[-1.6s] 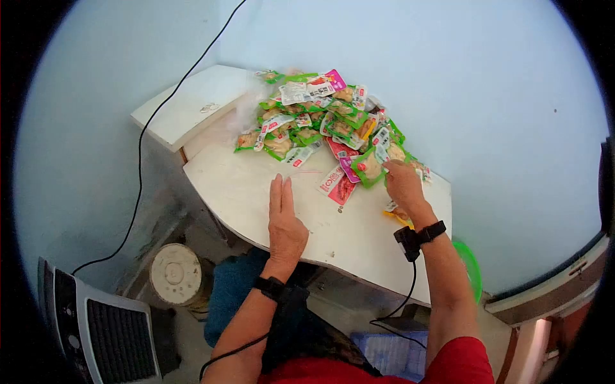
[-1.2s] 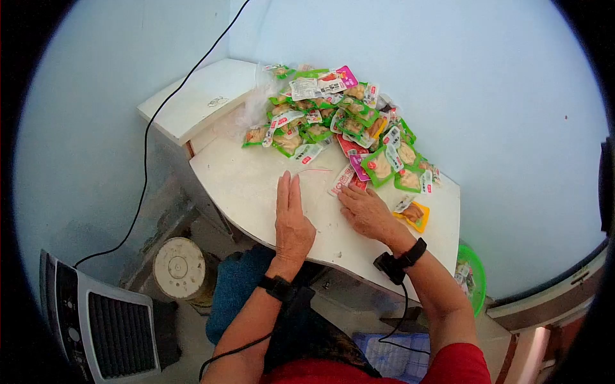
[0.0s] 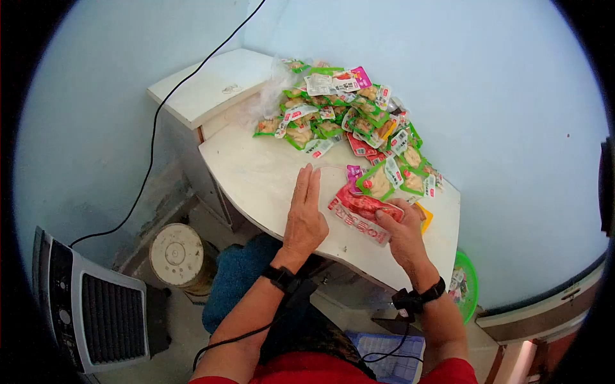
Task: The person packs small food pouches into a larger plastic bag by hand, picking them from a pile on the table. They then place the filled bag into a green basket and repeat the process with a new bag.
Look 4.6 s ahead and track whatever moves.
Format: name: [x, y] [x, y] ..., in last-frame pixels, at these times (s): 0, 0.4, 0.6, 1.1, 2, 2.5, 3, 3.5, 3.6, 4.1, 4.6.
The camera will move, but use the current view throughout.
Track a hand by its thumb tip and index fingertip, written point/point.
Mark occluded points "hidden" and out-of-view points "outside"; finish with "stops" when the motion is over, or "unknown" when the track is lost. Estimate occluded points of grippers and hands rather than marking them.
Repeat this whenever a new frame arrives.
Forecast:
red snack pouch: [365, 213] [310, 180] [299, 176] [290, 181] [276, 190] stops
green pouch of pale chicken feet: [381, 180] [381, 180] [381, 180] [381, 180] [381, 180] [398, 196] [408, 204] [402, 200] stops
left hand: [312, 209]/[316, 171] [319, 215]/[331, 176] stops
right hand: [378, 212]/[380, 204] [333, 186]/[325, 176] [322, 180]/[312, 176] [314, 187]/[309, 187] [326, 199]/[324, 196] [383, 200]/[385, 193] [399, 196]/[397, 190] [385, 153]/[382, 148] [379, 144]/[377, 140] [364, 130]/[362, 135] [368, 136]/[365, 139]

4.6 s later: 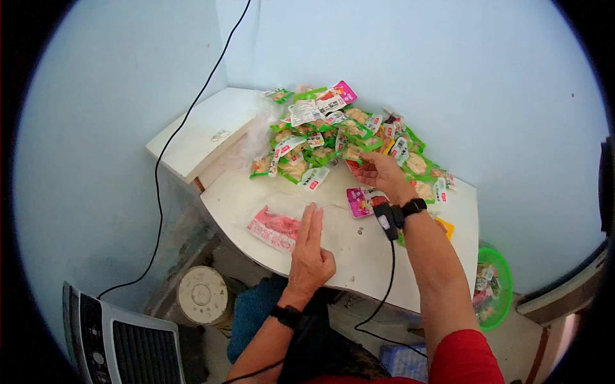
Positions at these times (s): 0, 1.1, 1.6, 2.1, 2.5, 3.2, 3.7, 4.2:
small green snack pouch: [357, 149] [382, 251] [381, 245] [379, 239] [385, 240] [345, 233] [297, 205] [293, 204]
right hand: [362, 154]/[360, 159] [403, 247]/[395, 221] [401, 245]/[397, 234] [396, 239]/[398, 234] [399, 241]/[398, 226] [360, 226]/[350, 221] [326, 207]/[316, 206] [319, 208]/[313, 209]

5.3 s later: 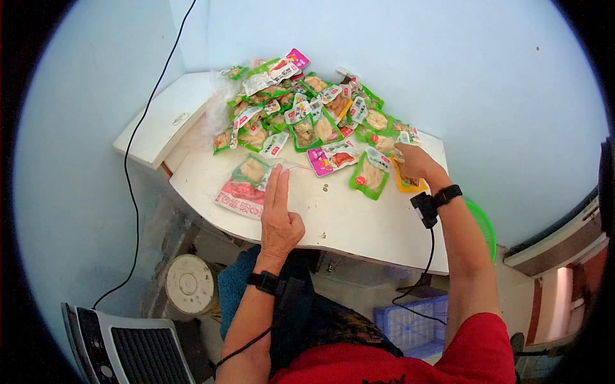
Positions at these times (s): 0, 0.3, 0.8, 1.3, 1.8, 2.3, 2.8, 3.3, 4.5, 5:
yellow-edged snack pouch: [409, 177] [409, 186] [365, 196] [291, 189] [245, 181] [240, 195] [240, 195] [240, 195] [235, 197] [241, 182]
red snack pouch: [241, 198] [241, 198] [241, 198] [241, 198] [241, 198] hidden hidden hidden [212, 201] [224, 206]
left hand: [284, 213]/[284, 169] [284, 213]/[285, 169] [285, 213]/[284, 170] [289, 212]/[285, 172] [299, 213]/[287, 175] [301, 208]/[283, 173] [301, 208]/[289, 176] [302, 208]/[294, 180] [303, 209]/[277, 174] [302, 210]/[277, 175]
right hand: [405, 165]/[397, 151] [414, 167]/[417, 166] [387, 179]/[381, 175] [316, 187]/[309, 179] [281, 183]/[273, 181] [272, 200]/[269, 200] [355, 177]/[355, 176] [366, 181]/[372, 162] [284, 202]/[277, 201] [286, 183]/[279, 180]

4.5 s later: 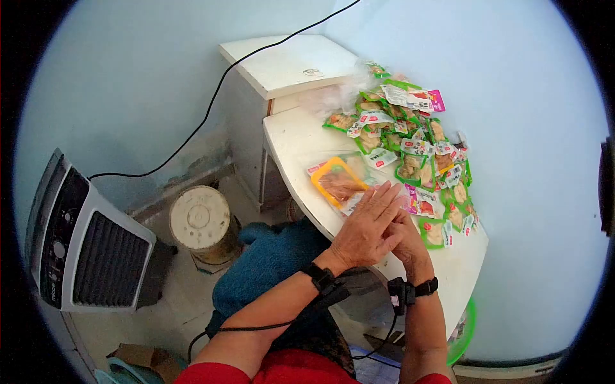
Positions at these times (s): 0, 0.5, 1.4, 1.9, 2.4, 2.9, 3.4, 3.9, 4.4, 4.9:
yellow-edged snack pouch: [342, 185] [356, 176] [340, 187] stops
red snack pouch: [317, 173] [329, 187] [320, 170] hidden hidden hidden hidden hidden hidden hidden
green pouch of pale chicken feet: [435, 233] [435, 233] [435, 233] [433, 232] [431, 248] [440, 250] [411, 235] [400, 218] [401, 219] [383, 182]
left hand: [399, 236]/[402, 195] [400, 237]/[402, 195] [397, 233]/[401, 194] [394, 227]/[403, 194] [391, 223]/[403, 196] [385, 221]/[403, 196] [384, 222]/[405, 198] [379, 227]/[407, 200] stops
right hand: [377, 216]/[370, 212] [391, 203]/[384, 195] [419, 234]/[411, 226] [445, 253]/[443, 236] [438, 258]/[452, 246] [447, 258]/[450, 257] [425, 239]/[420, 234] [411, 223]/[409, 216] [415, 226]/[408, 217] [394, 199]/[389, 189]

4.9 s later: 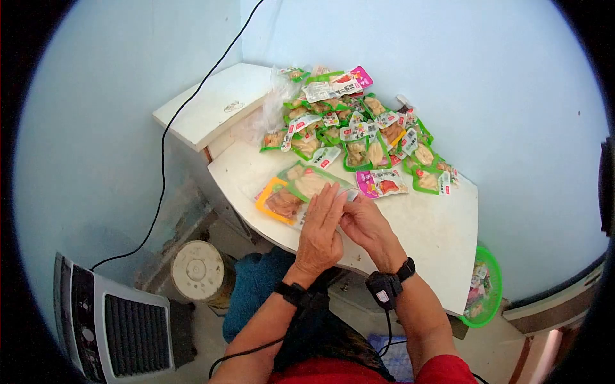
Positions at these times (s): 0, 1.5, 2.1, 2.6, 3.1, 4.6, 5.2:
green pouch of pale chicken feet: [318, 184] [300, 180] [304, 183] [304, 184] [307, 187] hidden hidden
small green snack pouch: [294, 173] hidden hidden hidden hidden [309, 334] [317, 338]
clear zip plastic bag: [301, 197] [302, 195] [303, 200] [302, 200] [302, 199] [289, 335] [306, 339]
left hand: [331, 227]/[342, 191] [335, 233]/[349, 206] [306, 258]/[310, 246] [303, 254]/[306, 247] [295, 254]/[300, 244] [277, 345]/[258, 322] [295, 333]/[292, 331]
right hand: [337, 195]/[330, 187] [359, 199]/[367, 193] [357, 209]/[355, 199] [362, 216]/[360, 205] [361, 208]/[359, 204] [325, 298]/[324, 302] [326, 315]/[324, 305]

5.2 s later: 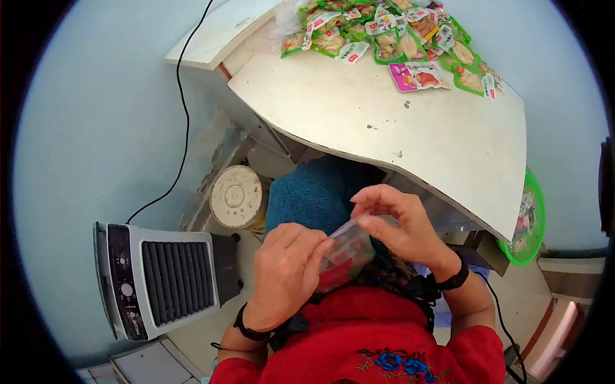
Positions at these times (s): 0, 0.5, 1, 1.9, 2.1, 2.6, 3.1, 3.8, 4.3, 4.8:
red snack pouch: [332, 277] [335, 276] [333, 279] [365, 281] [367, 281] [347, 282] [348, 285] [343, 264] [338, 227] [349, 209]
small green snack pouch: [352, 252] hidden hidden hidden hidden hidden hidden [375, 245] [379, 214] [385, 189]
clear zip plastic bag: [341, 254] [344, 258] [338, 260] [355, 276] [363, 272] [342, 262] [355, 270] [351, 255] [356, 218] [367, 197]
left hand: [325, 244]/[320, 241] [326, 246]/[324, 246] [318, 250]/[311, 246] [331, 254]/[327, 252] [331, 260]/[327, 260] [331, 245]/[329, 246] [351, 253]/[347, 250] [343, 231]/[350, 241] [334, 229]/[339, 200] [341, 210]/[340, 182]
right hand: [361, 220]/[359, 208] [348, 237]/[351, 235] [351, 234]/[351, 232] [350, 250]/[353, 247] [367, 256]/[366, 246] [363, 272]/[355, 264] [373, 280]/[367, 268] [372, 250]/[371, 240] [395, 204]/[376, 197] [402, 223]/[387, 178]

